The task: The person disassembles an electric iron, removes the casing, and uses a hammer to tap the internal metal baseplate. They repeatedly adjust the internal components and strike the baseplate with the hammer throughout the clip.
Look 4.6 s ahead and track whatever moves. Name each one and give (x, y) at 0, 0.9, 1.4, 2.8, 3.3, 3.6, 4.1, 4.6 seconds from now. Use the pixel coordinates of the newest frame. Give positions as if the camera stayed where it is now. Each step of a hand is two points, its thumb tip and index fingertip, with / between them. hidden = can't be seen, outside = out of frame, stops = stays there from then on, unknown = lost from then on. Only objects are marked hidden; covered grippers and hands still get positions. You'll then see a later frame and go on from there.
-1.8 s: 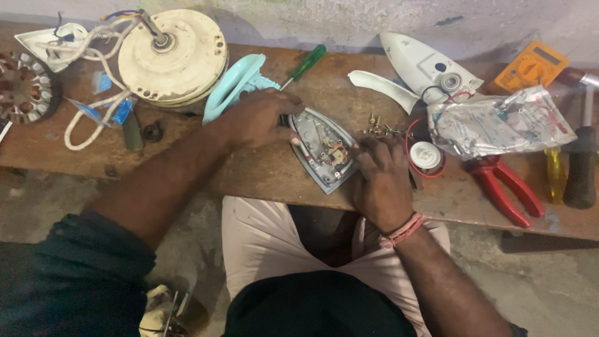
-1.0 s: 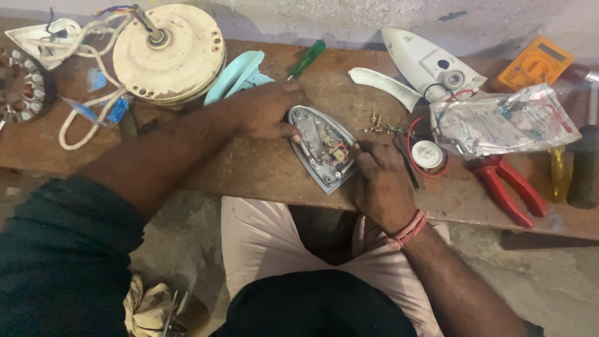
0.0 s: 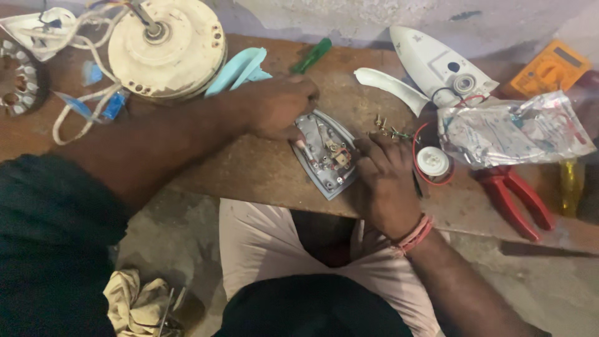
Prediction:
red-headed hammer with black grip: (594, 168) (594, 168) (594, 168) outside (404, 188) (406, 181) (399, 187) (400, 186)
bent metal heating element tube: (326, 119) (333, 124) (336, 126) (338, 127) (336, 127) (336, 126) (333, 127) (328, 119)
left hand: (297, 145)/(303, 114) (296, 143)/(335, 119) (299, 143)/(336, 118) (299, 143)/(334, 122) (304, 144)/(334, 126) (300, 144)/(334, 123) (306, 146)/(335, 125) (304, 136)/(330, 106)
right hand: (350, 178)/(353, 156) (362, 177)/(354, 150) (365, 173)/(359, 151) (589, 154)/outside (393, 193)/(387, 138) (394, 185)/(393, 127) (396, 193)/(386, 139) (396, 191)/(387, 137)

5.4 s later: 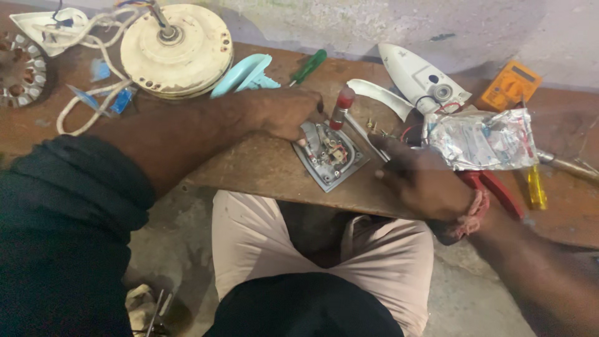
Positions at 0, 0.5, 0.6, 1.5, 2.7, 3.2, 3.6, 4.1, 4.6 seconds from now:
red-headed hammer with black grip: (391, 164) (391, 169) (389, 172) (441, 167) (565, 162) (570, 166) stops
grey metal iron baseplate: (328, 151) (329, 151) (329, 151) (332, 152) (332, 152) (332, 152) (332, 152) (332, 152) (323, 135)
bent metal heating element tube: (333, 128) (334, 129) (333, 130) (327, 122) (330, 120) (348, 107) (355, 126) (340, 94) (341, 71)
left hand: (301, 145)/(326, 122) (303, 145)/(320, 127) (305, 144)/(324, 124) (292, 136)/(312, 117) (301, 137)/(311, 133) (324, 83)/(326, 84) (338, 124)/(338, 99) (313, 78)/(313, 67) (310, 62)/(310, 65)
right hand: (378, 176)/(372, 136) (380, 180)/(373, 140) (382, 183)/(375, 142) (430, 196)/(440, 168) (570, 170)/(585, 153) (399, 139)/(398, 117) (388, 110)/(385, 114) (371, 108)/(376, 102) (321, 164)/(340, 127)

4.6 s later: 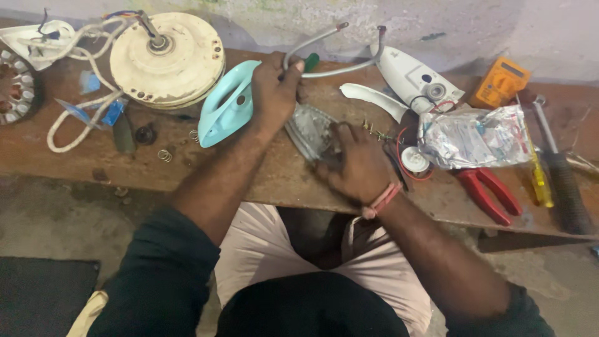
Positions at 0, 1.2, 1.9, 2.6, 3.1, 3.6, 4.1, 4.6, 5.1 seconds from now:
grey metal iron baseplate: (318, 137) (326, 116) (326, 116) (320, 114) (309, 121) (326, 118) (337, 126) stops
bent metal heating element tube: (332, 72) (322, 82) (329, 77) (331, 45) (330, 37) (335, 56) (336, 93) (336, 100) (337, 102)
left hand: (301, 64)/(301, 67) (299, 61)/(304, 69) (304, 71)/(306, 66) (299, 52)/(300, 45) (294, 44)/(296, 40) (301, 59)/(300, 55) (313, 87)/(310, 82) (317, 93)/(313, 88) (316, 95)/(314, 91)
right hand: (317, 166)/(334, 127) (373, 105)/(366, 101) (373, 89)/(371, 92) (319, 148)/(336, 91) (308, 161)/(325, 102) (328, 151)/(343, 97) (378, 110)/(374, 98) (369, 121)/(368, 113) (368, 121)/(365, 116)

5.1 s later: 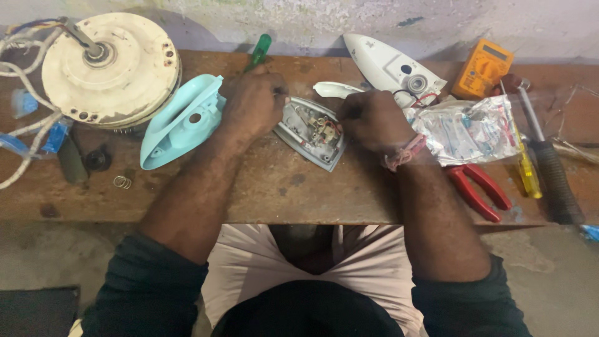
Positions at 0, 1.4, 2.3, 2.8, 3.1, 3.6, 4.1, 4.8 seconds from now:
left hand: (286, 97)/(284, 93) (289, 99)/(283, 96) (293, 97)/(283, 93) (292, 97)/(282, 90) (291, 96)/(282, 91) (289, 96)/(280, 91) (291, 94)/(282, 88) (262, 82)/(274, 78)
right hand: (346, 123)/(342, 117) (345, 120)/(347, 120) (345, 122)/(347, 122) (343, 124)/(346, 121) (345, 122)/(345, 121) (346, 122)/(345, 122) (345, 123)/(345, 123) (339, 127)/(323, 106)

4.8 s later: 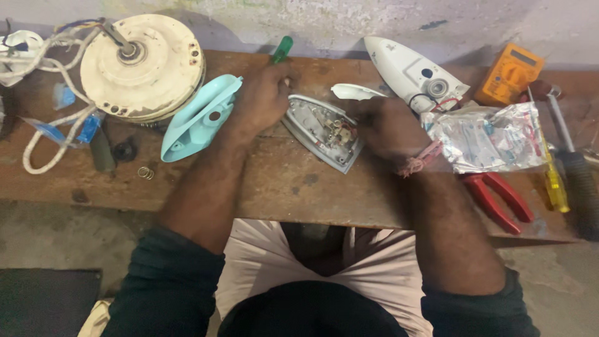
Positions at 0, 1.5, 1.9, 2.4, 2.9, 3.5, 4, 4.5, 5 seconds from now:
bent metal heating element tube: (321, 103) (326, 103) (328, 104) (329, 103) (326, 104) (330, 107) (340, 112) stops
left hand: (284, 82)/(296, 79) (295, 132)/(291, 103) (297, 134)/(315, 104) (296, 133)/(325, 110) (293, 132)/(322, 112) (299, 136)/(336, 104) (304, 127)/(326, 117) (300, 129)/(322, 117) (310, 122)/(364, 106)
right hand: (358, 129)/(344, 107) (361, 133)/(354, 121) (357, 137)/(350, 121) (327, 147)/(335, 105) (321, 151)/(333, 98) (318, 147)/(342, 98) (374, 139)/(367, 115) (342, 182)/(355, 114) (336, 172)/(353, 115)

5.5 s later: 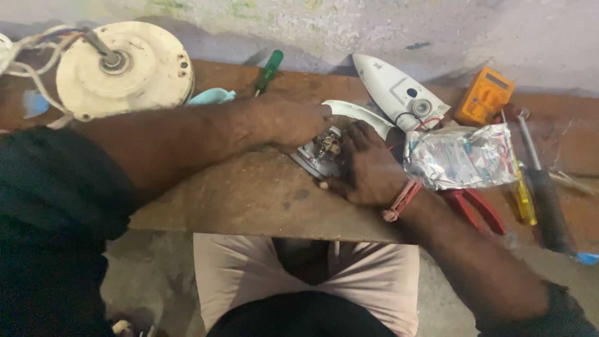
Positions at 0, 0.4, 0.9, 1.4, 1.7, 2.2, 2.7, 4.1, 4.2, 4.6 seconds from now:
red-headed hammer with black grip: (539, 174) (539, 174) (539, 174) (537, 170) (555, 159) (464, 189) (411, 184) (396, 180) (393, 186) (388, 181)
bent metal heating element tube: (332, 129) (332, 133) (343, 135) (342, 133) (341, 135) (340, 135) (340, 133) (334, 130) stops
left hand: (323, 128)/(335, 122) (301, 140)/(320, 128) (297, 139)/(309, 131) (290, 137)/(305, 131) (287, 141)/(302, 132) (301, 139)/(312, 131) (312, 138)/(316, 132) (299, 148)/(314, 138) (295, 148)/(308, 136) (301, 146)/(308, 135)
right hand: (325, 185)/(345, 131) (323, 187)/(343, 131) (510, 134)/(526, 128) (527, 157)/(538, 139) (540, 138)/(544, 133) (449, 178)/(439, 154) (399, 184)/(392, 145) (389, 172)/(381, 139) (381, 179)/(373, 152) (375, 171)/(371, 141)

